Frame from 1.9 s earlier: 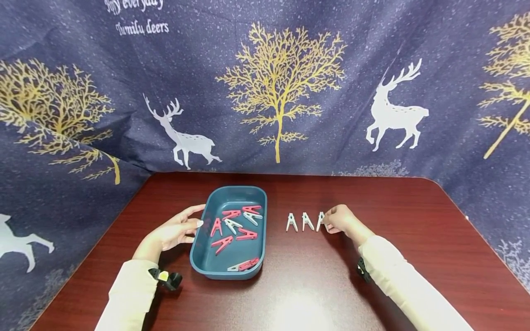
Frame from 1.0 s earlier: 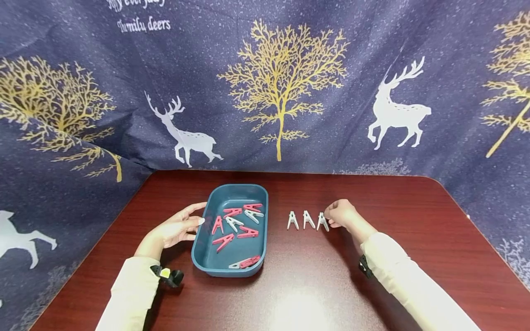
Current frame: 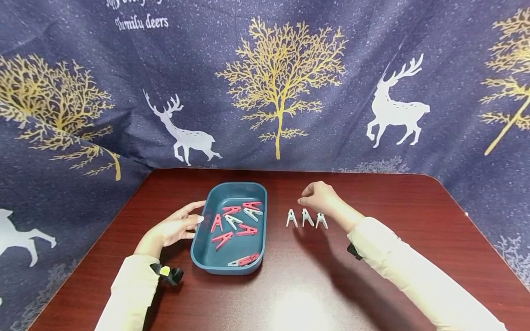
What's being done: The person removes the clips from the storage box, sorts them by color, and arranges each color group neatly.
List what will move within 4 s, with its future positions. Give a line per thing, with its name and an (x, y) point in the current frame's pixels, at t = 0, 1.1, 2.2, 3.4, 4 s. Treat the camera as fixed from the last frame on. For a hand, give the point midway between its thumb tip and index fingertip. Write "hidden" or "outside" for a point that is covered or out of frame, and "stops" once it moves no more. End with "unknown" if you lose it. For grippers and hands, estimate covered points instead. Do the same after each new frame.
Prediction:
right hand: (300, 199) (248, 207) (232, 218) (232, 227) (229, 220)

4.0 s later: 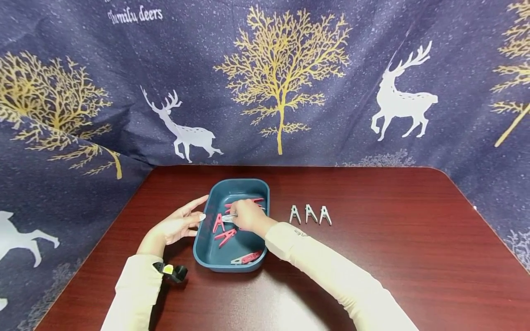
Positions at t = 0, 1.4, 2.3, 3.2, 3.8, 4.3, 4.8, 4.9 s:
white clothespin: (229, 219) (235, 201) (271, 187) (307, 185) (332, 191) (344, 203) (345, 211) (343, 213)
right hand: (230, 218) (238, 203) (273, 190) (309, 188) (333, 196) (346, 208) (346, 217) (345, 219)

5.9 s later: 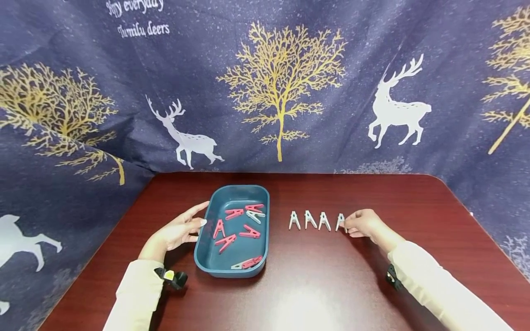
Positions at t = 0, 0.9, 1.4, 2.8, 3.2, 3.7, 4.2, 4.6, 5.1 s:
right hand: (343, 227) (318, 206) (289, 200) (242, 222) (245, 231) (248, 232) (247, 233) (246, 234) (240, 226)

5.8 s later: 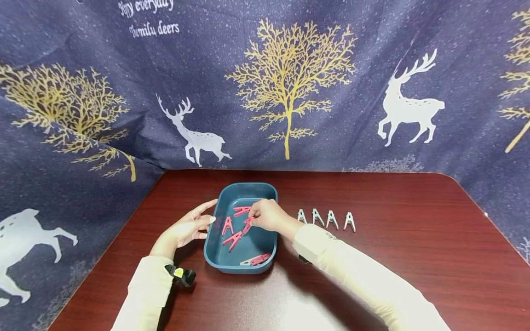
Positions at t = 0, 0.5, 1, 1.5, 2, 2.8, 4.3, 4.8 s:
red clothespin: (248, 224) (246, 221) (254, 214) (265, 218) (288, 219) (297, 235) (304, 244) (304, 245)
right hand: (248, 222) (250, 216) (257, 207) (268, 211) (289, 211) (297, 228) (302, 240) (303, 236)

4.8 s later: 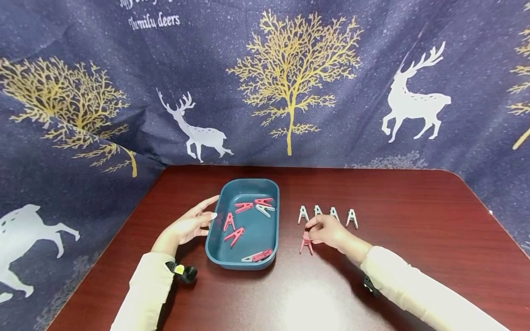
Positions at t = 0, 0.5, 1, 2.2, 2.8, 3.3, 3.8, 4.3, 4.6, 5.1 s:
red clothespin: (235, 236) (235, 236) (235, 236) (235, 236) (235, 237) (234, 238) (235, 239) (233, 246) (231, 251) (231, 254)
right hand: (305, 233) (299, 223) (284, 214) (236, 222) (234, 235) (233, 239) (236, 243) (232, 248) (233, 252) (228, 252)

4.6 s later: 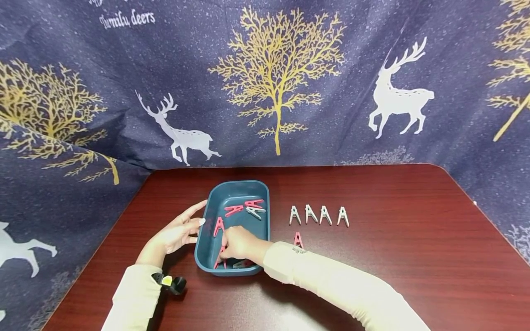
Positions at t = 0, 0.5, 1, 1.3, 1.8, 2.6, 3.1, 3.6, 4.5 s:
red clothespin: (221, 257) (221, 260) (220, 259) (217, 254) (221, 246) (245, 231) (268, 224) (293, 226) (313, 237)
right hand: (223, 257) (218, 258) (213, 253) (212, 248) (215, 241) (241, 224) (264, 216) (290, 218) (311, 232)

